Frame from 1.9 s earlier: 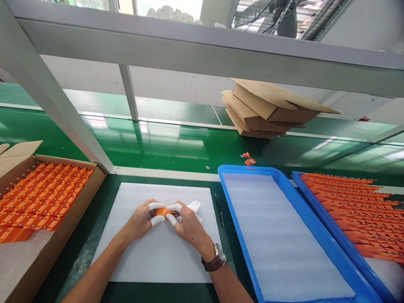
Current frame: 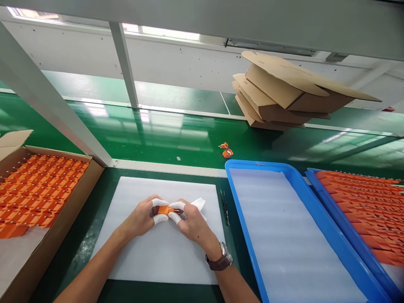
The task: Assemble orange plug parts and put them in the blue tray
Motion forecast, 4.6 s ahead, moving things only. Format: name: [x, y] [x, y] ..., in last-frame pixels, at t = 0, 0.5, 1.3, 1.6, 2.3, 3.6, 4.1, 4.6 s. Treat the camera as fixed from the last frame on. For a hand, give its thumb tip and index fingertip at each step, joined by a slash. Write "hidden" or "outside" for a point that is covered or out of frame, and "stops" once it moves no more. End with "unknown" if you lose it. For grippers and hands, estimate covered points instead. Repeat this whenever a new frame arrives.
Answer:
orange plug with hinged cap: [227, 151] [227, 151] [227, 151] [227, 151] [227, 151] [256, 174] [251, 188] [249, 188]
white wiping cloth: [199, 206] [191, 205] [174, 219] [177, 211] [185, 207] [187, 211] [187, 211] [176, 208]
left hand: [166, 216]/[169, 208] [161, 215]/[169, 203] [166, 218]/[161, 204] [165, 217]/[159, 208] [161, 218]/[162, 214] unknown
right hand: [173, 213]/[168, 212] [184, 202]/[178, 197] [169, 222]/[162, 219] [179, 220]/[166, 216] [183, 207]/[178, 200] [247, 176]/[253, 163] [248, 196]/[250, 179] [184, 215]/[173, 208]

